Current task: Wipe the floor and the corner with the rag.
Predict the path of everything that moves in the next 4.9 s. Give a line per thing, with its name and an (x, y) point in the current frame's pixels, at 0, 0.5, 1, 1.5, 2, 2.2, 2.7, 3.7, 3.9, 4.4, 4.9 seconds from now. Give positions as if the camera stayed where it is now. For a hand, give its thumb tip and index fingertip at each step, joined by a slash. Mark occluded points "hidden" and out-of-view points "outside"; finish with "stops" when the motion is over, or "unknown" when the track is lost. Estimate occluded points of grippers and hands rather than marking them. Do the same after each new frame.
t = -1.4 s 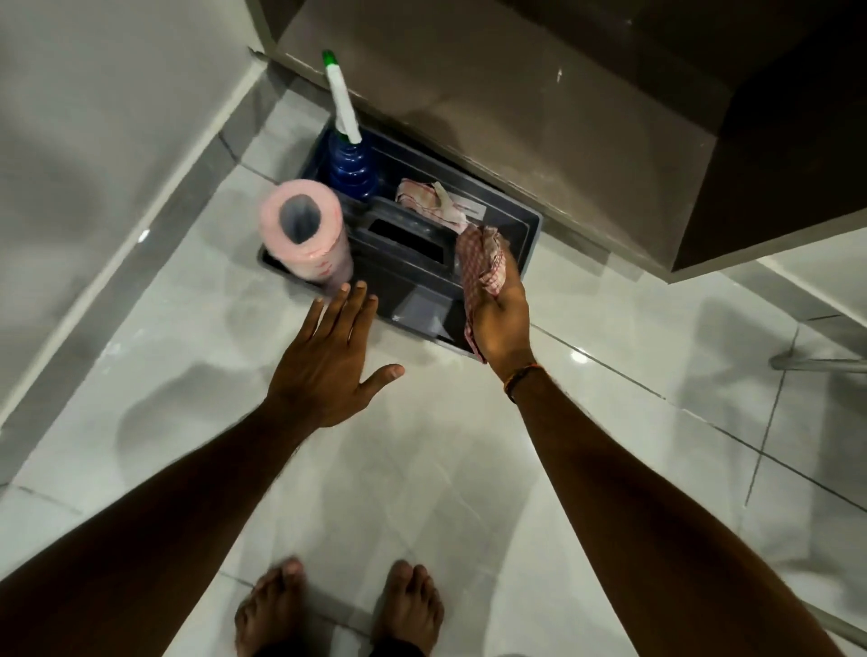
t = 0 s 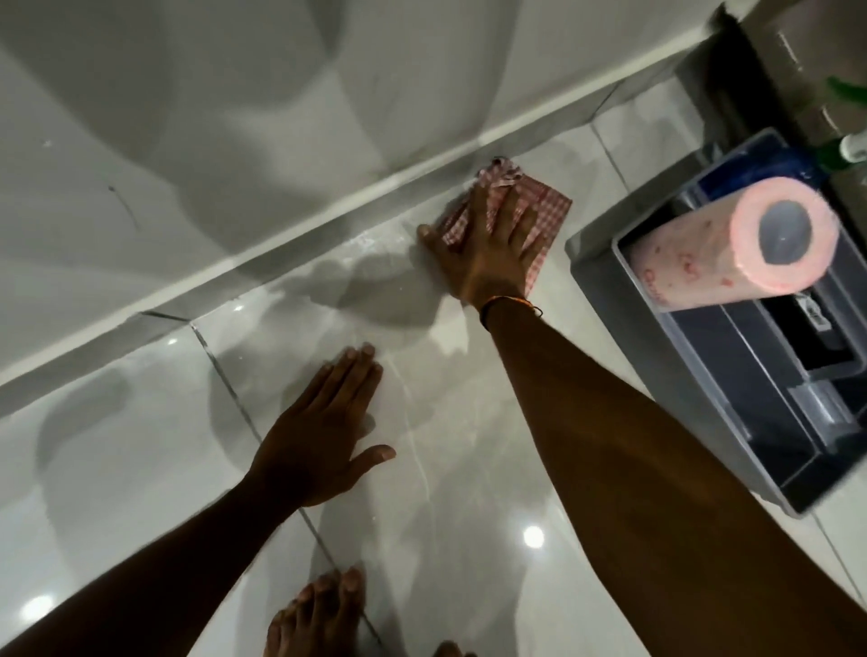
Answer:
red and white checkered rag: (512, 219) (446, 238) (528, 203) (361, 281) (369, 289) (309, 311) (284, 322) (288, 348) (368, 294) (324, 303) (404, 268)
left hand: (395, 443)/(371, 366) (392, 443)/(371, 366) (387, 444)/(370, 368) (346, 474)/(324, 397) (338, 510)/(313, 428) (340, 521)/(314, 439) (347, 531)/(318, 446) (343, 533)/(321, 448) (345, 525)/(321, 439) (367, 508)/(341, 425) (373, 517)/(352, 428)
right hand: (427, 229)/(483, 187) (428, 277)/(415, 235) (486, 213)/(502, 174) (314, 320)/(322, 266) (332, 326)/(335, 275) (254, 368)/(261, 303) (256, 372)/(227, 331) (292, 398)/(243, 384) (351, 345)/(322, 310) (306, 357)/(270, 322) (391, 316)/(359, 289)

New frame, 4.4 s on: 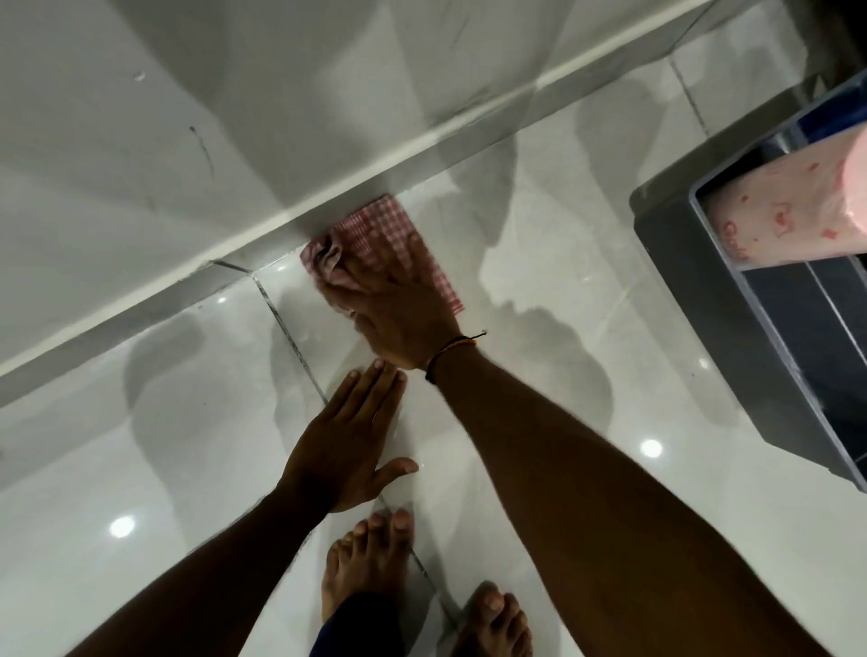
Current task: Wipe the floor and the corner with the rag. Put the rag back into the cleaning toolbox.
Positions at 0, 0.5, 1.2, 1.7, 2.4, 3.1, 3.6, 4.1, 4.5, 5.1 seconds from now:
red and white checkered rag: (378, 257) (457, 223) (534, 161) (645, 124) (310, 283) (641, 114) (492, 198) (542, 176) (420, 243) (689, 303)
left hand: (418, 455)/(393, 377) (423, 463)/(403, 381) (435, 458)/(420, 373) (429, 459)/(418, 374) (419, 475)/(406, 412) (417, 441)/(411, 360) (430, 396)/(412, 322) (439, 376)/(415, 304) (419, 414)/(398, 337) (591, 460)/(558, 328)
right hand: (361, 310)/(326, 275) (443, 272)/(412, 244) (509, 211)/(491, 172) (587, 124)/(617, 87) (295, 331)/(261, 302) (594, 127)/(610, 87) (461, 252)/(446, 212) (488, 190)/(510, 144) (408, 279)/(387, 267) (683, 355)/(666, 302)

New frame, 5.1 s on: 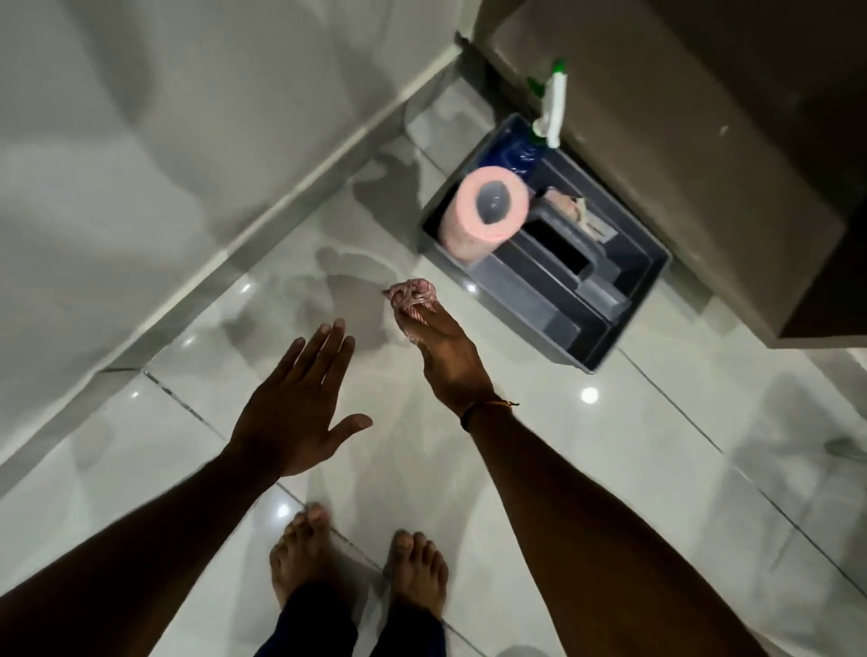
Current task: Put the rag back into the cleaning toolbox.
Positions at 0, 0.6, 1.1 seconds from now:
red and white checkered rag: (413, 301) (630, 260) (606, 274)
left hand: (371, 410)/(343, 340) (540, 375)/(531, 310) (531, 362)/(522, 299)
right hand: (424, 331)/(399, 305) (622, 299)/(618, 266) (567, 293)/(596, 266)

